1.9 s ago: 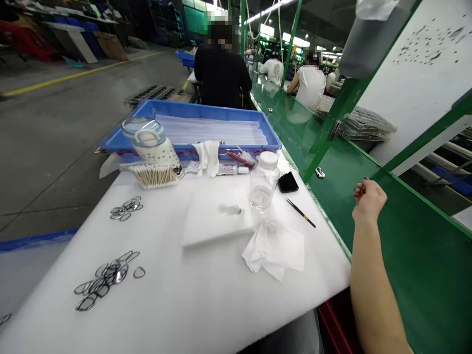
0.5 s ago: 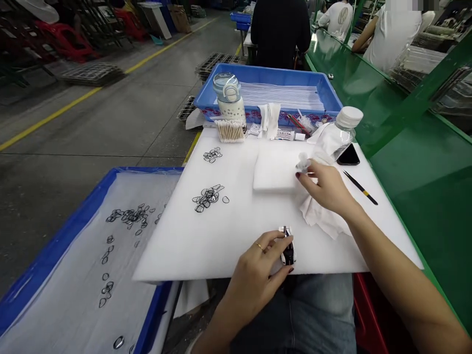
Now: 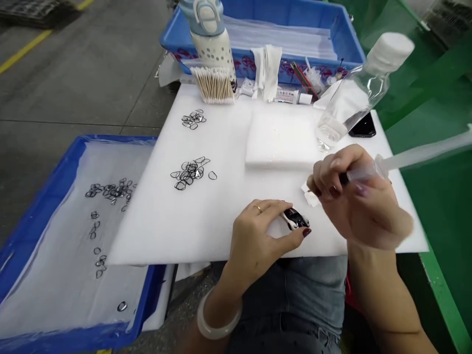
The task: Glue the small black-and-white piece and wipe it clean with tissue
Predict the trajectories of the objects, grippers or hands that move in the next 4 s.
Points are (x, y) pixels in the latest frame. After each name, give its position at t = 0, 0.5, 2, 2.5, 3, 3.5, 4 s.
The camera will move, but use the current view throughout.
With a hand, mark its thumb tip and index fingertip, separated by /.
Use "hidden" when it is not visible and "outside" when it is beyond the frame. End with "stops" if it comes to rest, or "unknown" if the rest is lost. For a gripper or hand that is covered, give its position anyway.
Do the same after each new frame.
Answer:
glue syringe: (378, 168) (348, 187) (350, 190) (354, 191) (359, 193) (413, 71) (303, 118)
left hand: (303, 225)/(294, 207) (307, 225)/(292, 204) (306, 223)/(293, 205) (305, 224)/(292, 205) (305, 223)/(291, 204) (303, 231)/(294, 209) (289, 231)/(295, 212)
right hand: (357, 170)/(343, 176) (340, 197)/(341, 213) (354, 164)/(353, 207) unknown

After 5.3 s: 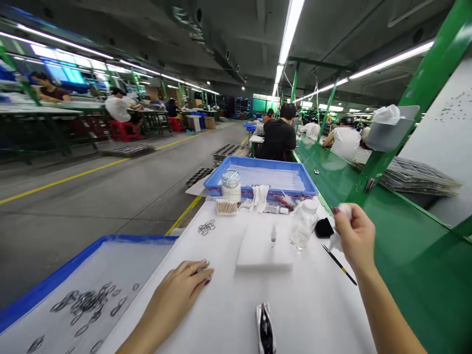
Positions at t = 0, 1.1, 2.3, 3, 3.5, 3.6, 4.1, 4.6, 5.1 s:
white tissue: (341, 222) (312, 286) (255, 336) (278, 340) (296, 316) (292, 319) (285, 326) stops
small clear black-rimmed piece: hidden hidden (243, 338) (251, 336) (260, 333) (262, 333) (263, 329) hidden hidden
left hand: (205, 275)/(213, 273) (216, 323)/(221, 316) (249, 336)/(252, 330) (252, 340)/(252, 333) (257, 341)/(259, 328) (260, 341)/(265, 329) (262, 337)/(262, 320) (260, 338)/(262, 320) (259, 343)/(262, 317)
right hand: (337, 208)/(339, 217) (324, 272)/(324, 286) (259, 344)/(251, 338) (280, 349)/(271, 347) (286, 324)/(287, 326) (284, 325)/(284, 326) (274, 329)/(276, 338) stops

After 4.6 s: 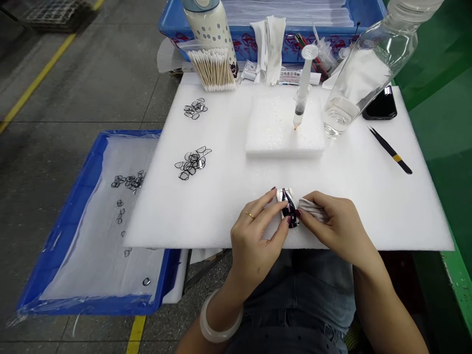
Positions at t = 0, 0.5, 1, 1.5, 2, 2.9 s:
white tissue: (311, 208) (312, 209) (313, 209) (312, 209) (315, 213) (337, 176)
right hand: (299, 210)/(300, 215) (302, 210)/(303, 214) (303, 211)/(301, 213) (300, 210)/(301, 213) (319, 221)/(314, 212) (307, 219)/(307, 206)

